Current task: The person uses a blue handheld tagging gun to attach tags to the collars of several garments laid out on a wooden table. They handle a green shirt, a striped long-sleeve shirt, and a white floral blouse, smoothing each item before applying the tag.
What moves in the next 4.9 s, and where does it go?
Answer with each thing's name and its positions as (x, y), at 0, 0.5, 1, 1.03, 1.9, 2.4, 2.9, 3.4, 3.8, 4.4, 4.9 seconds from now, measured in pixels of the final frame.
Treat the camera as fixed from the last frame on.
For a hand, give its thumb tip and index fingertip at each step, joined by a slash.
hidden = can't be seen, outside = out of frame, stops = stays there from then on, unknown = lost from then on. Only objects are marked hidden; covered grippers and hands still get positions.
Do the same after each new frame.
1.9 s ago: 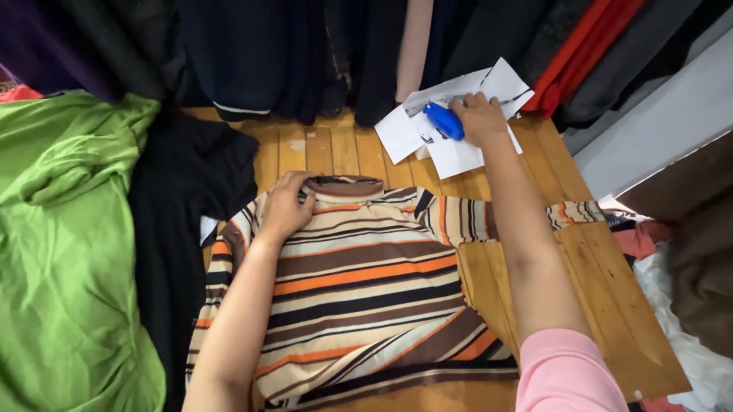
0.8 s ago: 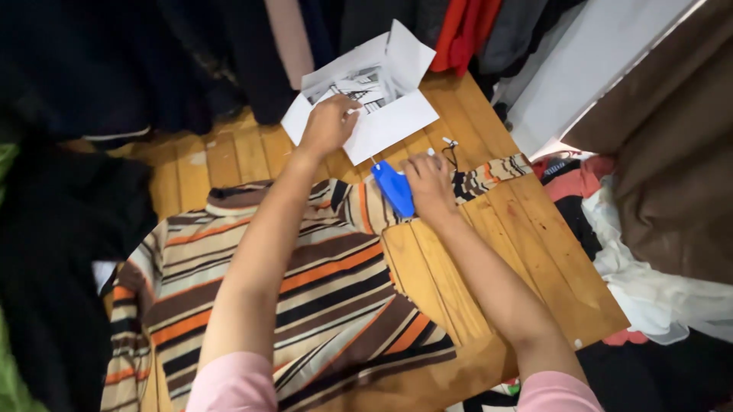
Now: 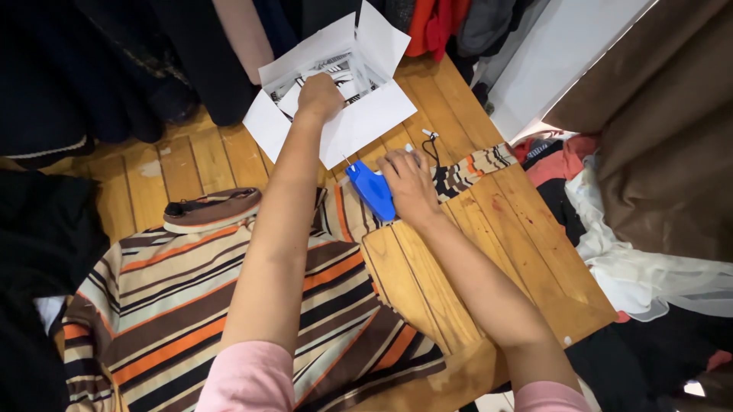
blue tagging gun: (371, 191) (371, 194) (370, 194) (366, 195) (271, 229) (269, 233) (267, 251) (266, 257) (255, 263) (226, 265) (232, 264)
striped long-sleeve shirt: (235, 315) (235, 315) (235, 315) (235, 315) (235, 315) (235, 315) (235, 315) (262, 318) (265, 316) (243, 330) (243, 331)
black and white striped hang tag: hidden (346, 99) (266, 115) (259, 123) (220, 207) (215, 232) (239, 220) (236, 233) (225, 238) hidden hidden
left hand: (338, 106)/(337, 103) (335, 102)/(330, 99) (243, 129)/(244, 124) (236, 139)/(237, 133) (211, 228)/(206, 199) (208, 247)/(213, 216) (242, 240)/(251, 234) (182, 199)/(179, 202) (204, 203)/(202, 196) (190, 211)/(190, 197) (198, 227)/(198, 218)
right hand: (401, 176)/(379, 160) (385, 181)/(377, 161) (377, 177)/(369, 163) (370, 179)/(362, 163) (269, 230)/(264, 209) (266, 233)/(259, 205) (262, 286)/(242, 206) (262, 288)/(245, 222) (256, 291)/(229, 230) (256, 260)/(192, 233) (256, 259)/(202, 231)

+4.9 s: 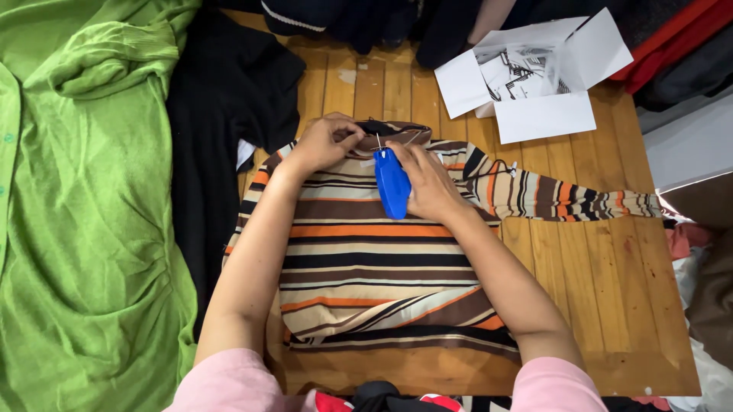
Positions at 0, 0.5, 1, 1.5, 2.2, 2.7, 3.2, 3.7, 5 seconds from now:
blue tagging gun: (392, 183) (390, 185) (390, 184) (392, 181) (403, 177) (418, 154) (433, 152) (435, 154) (436, 157)
left hand: (361, 140)/(364, 132) (369, 133)/(372, 126) (370, 135)/(374, 127) (378, 138)/(377, 130) (384, 144)/(384, 135) (380, 134)/(379, 125) (389, 131)/(387, 120) (391, 135)/(387, 124) (395, 137)/(391, 127)
right hand: (407, 188)/(388, 143) (404, 189)/(386, 144) (408, 189)/(386, 143) (409, 185)/(390, 138) (388, 188)/(397, 139) (397, 166)/(406, 159) (400, 150)/(394, 159) (411, 145)/(399, 163) (415, 149)/(409, 174)

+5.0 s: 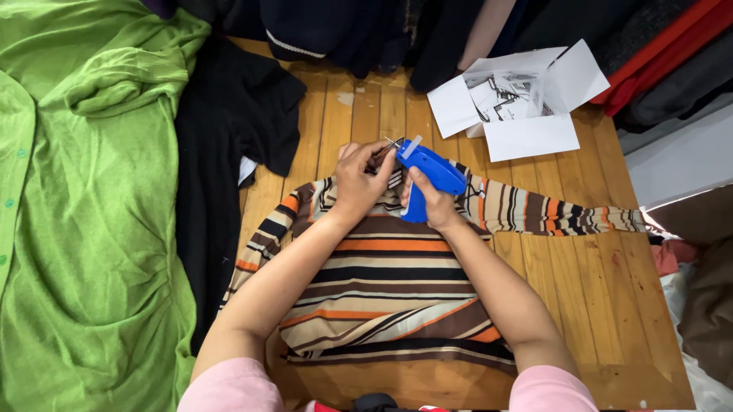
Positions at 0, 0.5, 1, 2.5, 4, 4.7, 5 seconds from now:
blue tagging gun: (431, 173) (424, 179) (429, 172) (509, 99) stops
striped long-sleeve shirt: (386, 256) (383, 257) (382, 257) (389, 255) (385, 242) (185, 164) (68, 141)
black and white striped hang tag: hidden (374, 154) (375, 157) (363, 156) (364, 152) (109, 50) outside
left hand: (392, 153)/(388, 144) (369, 135)/(367, 130) (372, 143)/(371, 126) (337, 130)/(342, 120) (298, 127)/(299, 128) outside outside
right hand: (411, 165)/(405, 189) (404, 177)/(402, 197) (395, 178)/(398, 176) (501, 126)/(491, 104) (471, 152)/(470, 143) outside/(330, 19) outside

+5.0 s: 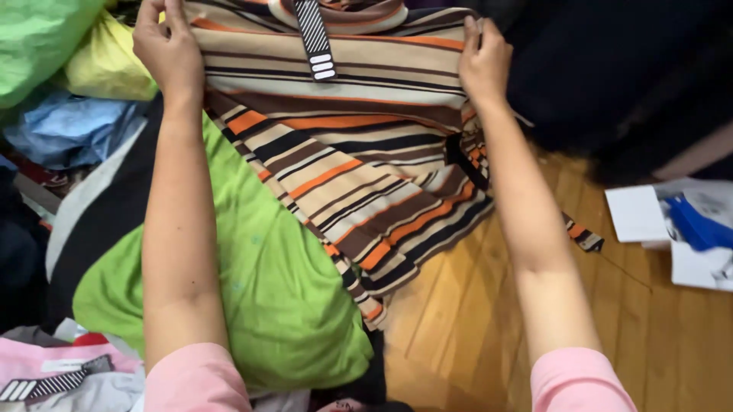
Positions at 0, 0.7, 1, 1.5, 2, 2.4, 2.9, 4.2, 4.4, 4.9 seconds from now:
striped long-sleeve shirt: (349, 137) (339, 153) (337, 150) (343, 139) (336, 136) (333, 126) (332, 128) (293, 151) (294, 151) (290, 181)
black and white striped hang tag: (315, 40) (296, 70) (294, 62) (301, 36) (294, 53) stops
left hand: outside/(178, 13) (213, 67)/(217, 63) (219, 66)/(227, 51) (231, 43)/(235, 45) (242, 90)/(231, 68) (272, 149)/(262, 163) (256, 139)/(258, 143) (178, 190)/(180, 191) (166, 216)/(174, 208) (132, 230)/(123, 223)
right hand: (469, 19)/(474, 41) (400, 53)/(411, 47) (410, 48)/(401, 50) (406, 61)/(405, 45) (407, 85)/(409, 73) (417, 134)/(428, 131) (421, 156)/(421, 152) (362, 255)/(364, 244) (374, 265)/(355, 232) (359, 309)/(370, 308)

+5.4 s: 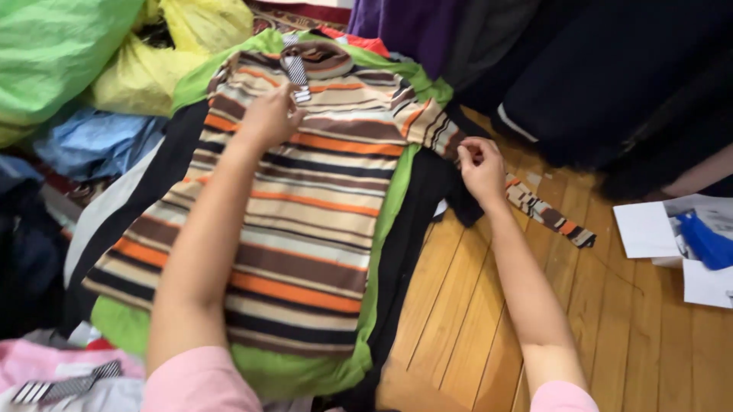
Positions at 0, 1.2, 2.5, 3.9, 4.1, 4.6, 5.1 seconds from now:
striped long-sleeve shirt: (292, 195) (307, 168) (303, 168) (303, 175) (302, 176) (304, 168) (305, 158)
black and white striped hang tag: (298, 78) (298, 78) (298, 78) (298, 78) (298, 78) (326, 39) (323, 46)
left hand: (304, 113)/(299, 89) (377, 89)/(379, 72) (363, 99)/(371, 79) (332, 108)/(318, 111) (279, 72)/(254, 67) (236, 42)/(241, 40) (256, 88)/(246, 63)
right hand: (457, 147)/(461, 141) (503, 167)/(502, 167) (438, 128)/(440, 124) (409, 89)/(419, 91) (406, 72)/(421, 72) (414, 76)/(420, 76) (412, 85)/(422, 83)

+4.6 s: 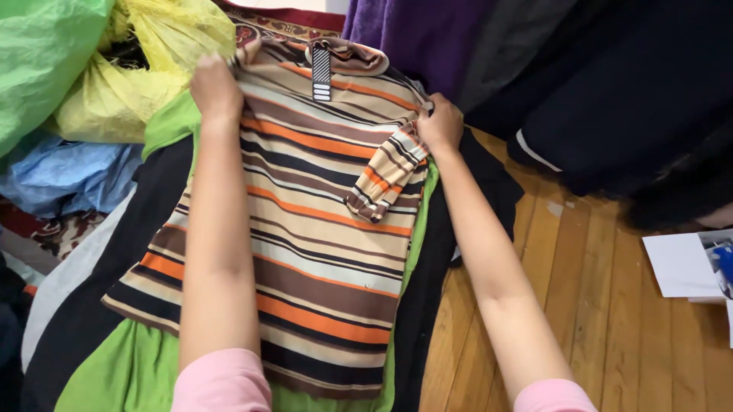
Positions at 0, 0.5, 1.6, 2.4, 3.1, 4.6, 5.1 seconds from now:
striped long-sleeve shirt: (300, 206) (302, 198) (268, 212) hidden hidden hidden hidden
left hand: (218, 74)/(223, 71) (243, 128)/(230, 99) (170, 257)/(165, 221) (700, 361)/outside outside outside outside
right hand: (421, 106)/(427, 104) (422, 121)/(431, 115) outside/(380, 382) outside outside outside outside

